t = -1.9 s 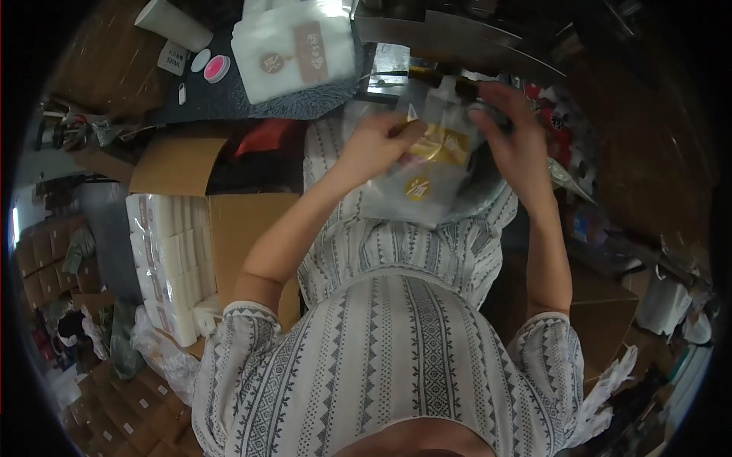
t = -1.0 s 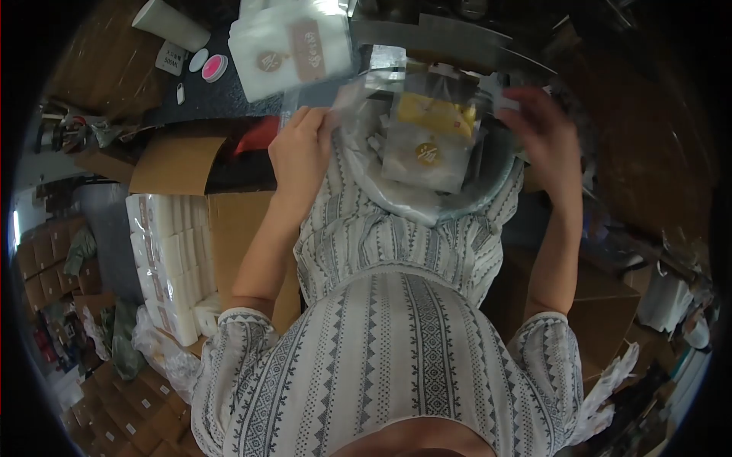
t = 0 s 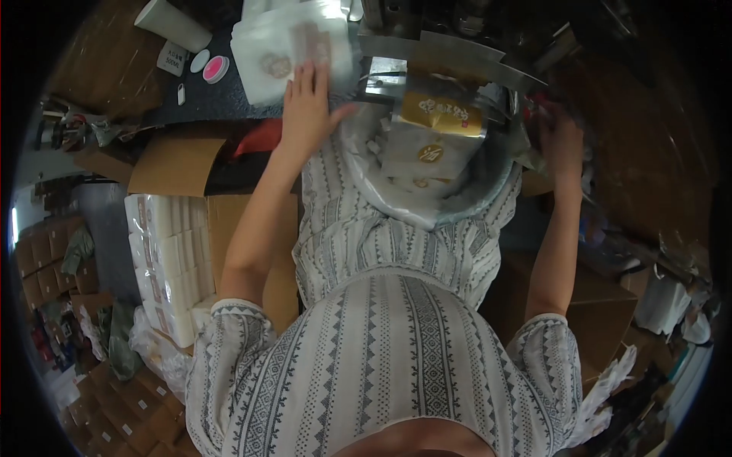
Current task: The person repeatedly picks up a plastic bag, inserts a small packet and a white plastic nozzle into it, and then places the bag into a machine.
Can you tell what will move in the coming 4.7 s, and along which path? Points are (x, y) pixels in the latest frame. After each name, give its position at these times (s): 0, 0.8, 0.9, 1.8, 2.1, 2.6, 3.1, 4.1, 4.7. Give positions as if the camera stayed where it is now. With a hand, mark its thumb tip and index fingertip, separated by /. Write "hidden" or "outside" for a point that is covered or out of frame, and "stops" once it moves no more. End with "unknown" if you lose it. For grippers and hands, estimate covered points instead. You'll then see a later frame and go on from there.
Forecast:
clear pouch with gold label: (297, 59) (429, 141) (435, 142) hidden hidden hidden hidden hidden hidden
clear pouch with gold label: hidden (292, 58) (292, 58) (408, 142) (431, 143) (432, 147) (432, 147) hidden hidden
clear pouch with gold label: hidden hidden hidden (291, 57) (291, 57) (297, 47) (296, 61) (371, 118) (438, 141)
left hand: (334, 75)/(317, 60) (426, 117)/(423, 120) (429, 99)/(430, 106) (381, 152)/(385, 141) (431, 96)/(435, 105) (326, 54)/(320, 60) (340, 48)/(315, 19) (347, 135)/(346, 127) (428, 107)/(428, 120)
right hand: (544, 116)/(545, 101) (501, 116)/(506, 101) (529, 120)/(534, 112) (428, 128)/(426, 103) (467, 164)/(469, 137) (408, 184)/(409, 161) (453, 220)/(445, 205) (477, 127)/(473, 104) (534, 119)/(537, 103)

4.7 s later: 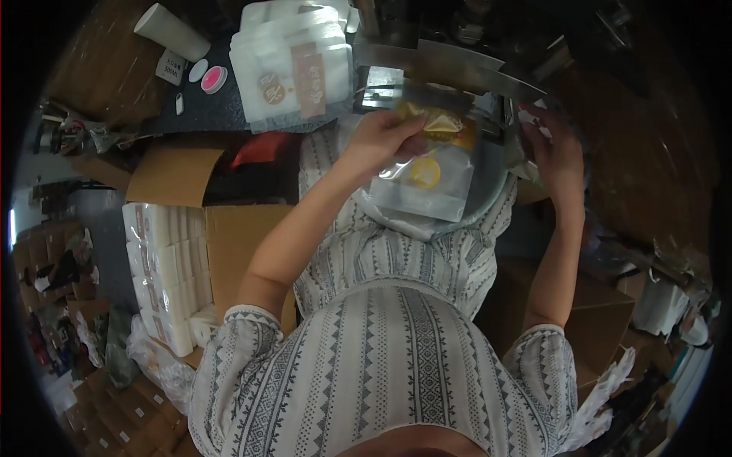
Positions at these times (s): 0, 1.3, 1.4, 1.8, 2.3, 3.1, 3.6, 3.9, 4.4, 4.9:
clear pouch with gold label: (294, 83) (429, 146) (429, 145) (429, 145) (429, 145) hidden hidden hidden hidden hidden
clear pouch with gold label: hidden (290, 79) (290, 79) (311, 120) (298, 109) (430, 155) (427, 147) (427, 147) hidden hidden
clear pouch with gold label: hidden hidden hidden hidden hidden (295, 104) (298, 111) (325, 118) (378, 129) (430, 162)
white plastic nozzle: hidden hidden hidden (490, 133) (445, 132) hidden hidden hidden hidden hidden
white plastic nozzle: hidden hidden hidden hidden hidden hidden hidden hidden (478, 125) (453, 94)
left hand: (421, 120)/(421, 132) (402, 103)/(395, 103) (348, 91)/(329, 76) (308, 140)/(304, 126) (303, 140)/(304, 123) (423, 112)/(426, 118) (307, 133)/(304, 108) (312, 131)/(311, 126) (360, 143)/(357, 138) (426, 141)/(425, 151)
right hand: (526, 130)/(529, 113) (549, 154)/(548, 145) (544, 154)/(544, 146) (492, 137)/(497, 122) (444, 141)/(445, 125) (536, 135)/(541, 118) (542, 147)/(542, 128) (545, 146)/(546, 134) (482, 135)/(489, 114) (489, 130)/(492, 107)

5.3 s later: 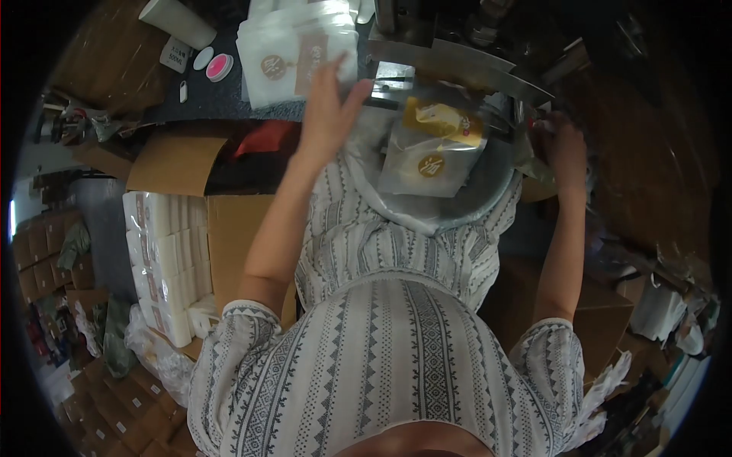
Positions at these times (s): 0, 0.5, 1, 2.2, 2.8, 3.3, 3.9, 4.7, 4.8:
clear pouch with gold label: (295, 65) (335, 126) (436, 145) hidden hidden hidden hidden hidden hidden
clear pouch with gold label: hidden (298, 65) (298, 65) (425, 172) (434, 157) (438, 136) (438, 136) hidden hidden
clear pouch with gold label: hidden hidden hidden (297, 64) (297, 64) (297, 63) (366, 123) (437, 148) (437, 148)
clear pouch with gold label: hidden hidden hidden hidden hidden hidden (299, 64) (315, 72) (314, 88)
white plastic nozzle: hidden hidden hidden (479, 111) (461, 99) hidden hidden hidden hidden
left hand: (369, 87)/(363, 81) (333, 137)/(332, 130) (436, 102)/(440, 110) (418, 155)/(414, 151) (429, 143)/(428, 149) (351, 96)/(326, 73) (348, 135)/(347, 127) (348, 108)/(331, 77) (344, 117)/(334, 91)
right hand: (543, 124)/(548, 113) (427, 126)/(423, 104) (521, 126)/(528, 112) (486, 126)/(494, 120) (493, 122)/(497, 104) (550, 147)/(554, 139) (451, 128)/(450, 107) (541, 144)/(548, 127) (541, 142)/(549, 126)

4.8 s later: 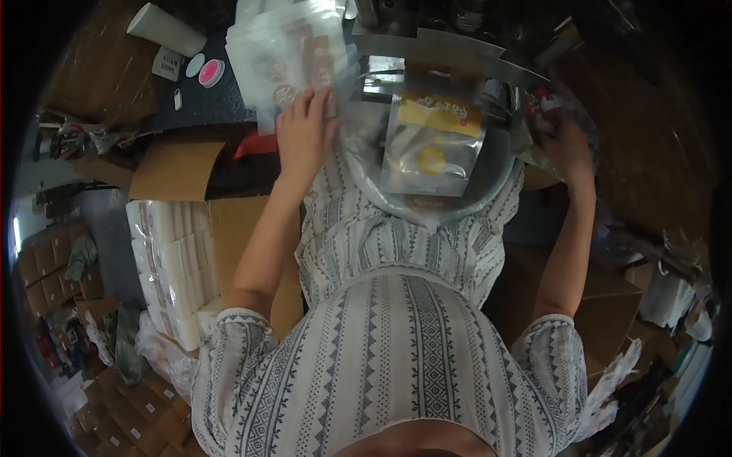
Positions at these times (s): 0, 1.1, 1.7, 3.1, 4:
clear pouch with gold label: (304, 88) (433, 143) (428, 145) hidden hidden
clear pouch with gold label: hidden (294, 69) (330, 116) hidden hidden
clear pouch with gold label: hidden hidden (286, 60) (379, 132) (435, 133)
clear pouch with gold label: hidden hidden hidden (284, 60) (299, 102)
left hand: (337, 115)/(326, 89) (424, 102)/(421, 109) (329, 132)/(327, 127) (367, 146)/(368, 141) (320, 117)/(310, 99)
right hand: (539, 128)/(546, 111) (547, 114)/(550, 94) (466, 122)/(459, 98) (424, 134)/(414, 107) (548, 125)/(551, 116)

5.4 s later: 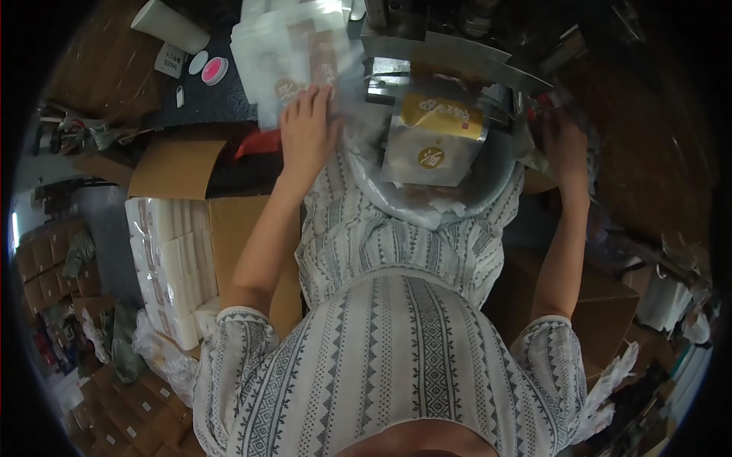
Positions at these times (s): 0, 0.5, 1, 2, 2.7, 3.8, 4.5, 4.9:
clear pouch with gold label: (309, 82) (300, 85) (298, 105) (411, 143) (432, 139) hidden hidden hidden
clear pouch with gold label: hidden hidden hidden (293, 79) (302, 92) (432, 143) (432, 143) hidden
clear pouch with gold label: hidden hidden hidden hidden hidden (291, 57) (316, 98) (385, 130)
left hand: (337, 111)/(321, 88) (311, 92)/(299, 97) (337, 125)/(318, 97) (397, 157)/(397, 154) (329, 106)/(316, 89) (352, 59)/(331, 44) (315, 114)/(318, 104) (369, 137)/(366, 130)
right hand: (548, 120)/(546, 112) (532, 131)/(530, 125) (391, 166)/(388, 156) (452, 128)/(446, 103) (547, 128)/(541, 119) (548, 131)/(550, 114) (553, 136)/(545, 115) (461, 126)/(467, 115)

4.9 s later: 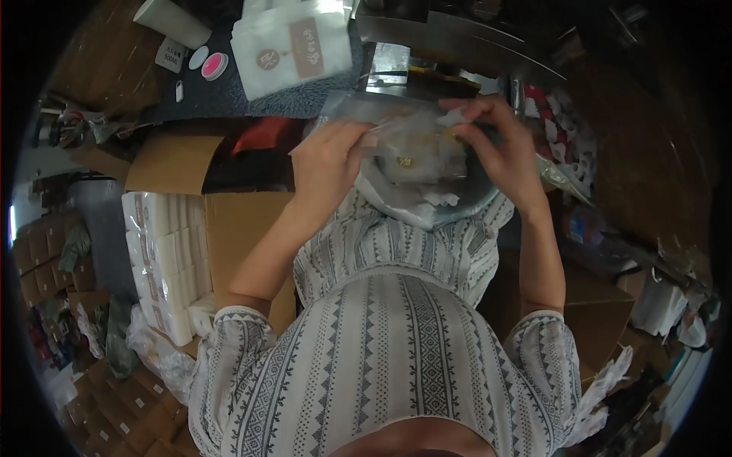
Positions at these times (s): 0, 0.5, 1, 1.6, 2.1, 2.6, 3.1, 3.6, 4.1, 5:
clear pouch with gold label: (383, 128) (431, 142) (430, 136) hidden hidden hidden hidden hidden hidden hidden
clear pouch with gold label: (291, 54) (291, 54) (306, 100) (421, 146) (432, 152) (432, 143) hidden hidden hidden hidden
clear pouch with gold label: hidden hidden (291, 54) (291, 54) (291, 54) (311, 74) (378, 129) (432, 143) (427, 132) hidden
clear pouch with gold label: hidden hidden hidden hidden hidden hidden (303, 62) (303, 62) (321, 114) (432, 128)
white plastic nozzle: hidden hidden (523, 116) (483, 109) hidden hidden hidden hidden hidden hidden
left hand: (367, 135)/(365, 128) (428, 104)/(430, 113) (317, 115)/(313, 102) (402, 139)/(398, 133) (429, 113)/(430, 121) (345, 106)/(334, 80) (366, 135)/(364, 132) (415, 100)/(409, 104) (319, 120)/(314, 119) (342, 73)/(309, 47)
right hand: (459, 126)/(466, 115) (540, 112)/(539, 100) (520, 127)/(522, 110) (487, 122)/(487, 100) (518, 120)/(521, 98) (548, 135)/(552, 127) (435, 129)/(434, 105) (547, 124)/(549, 113) (459, 130)/(460, 109) (541, 138)/(541, 124)

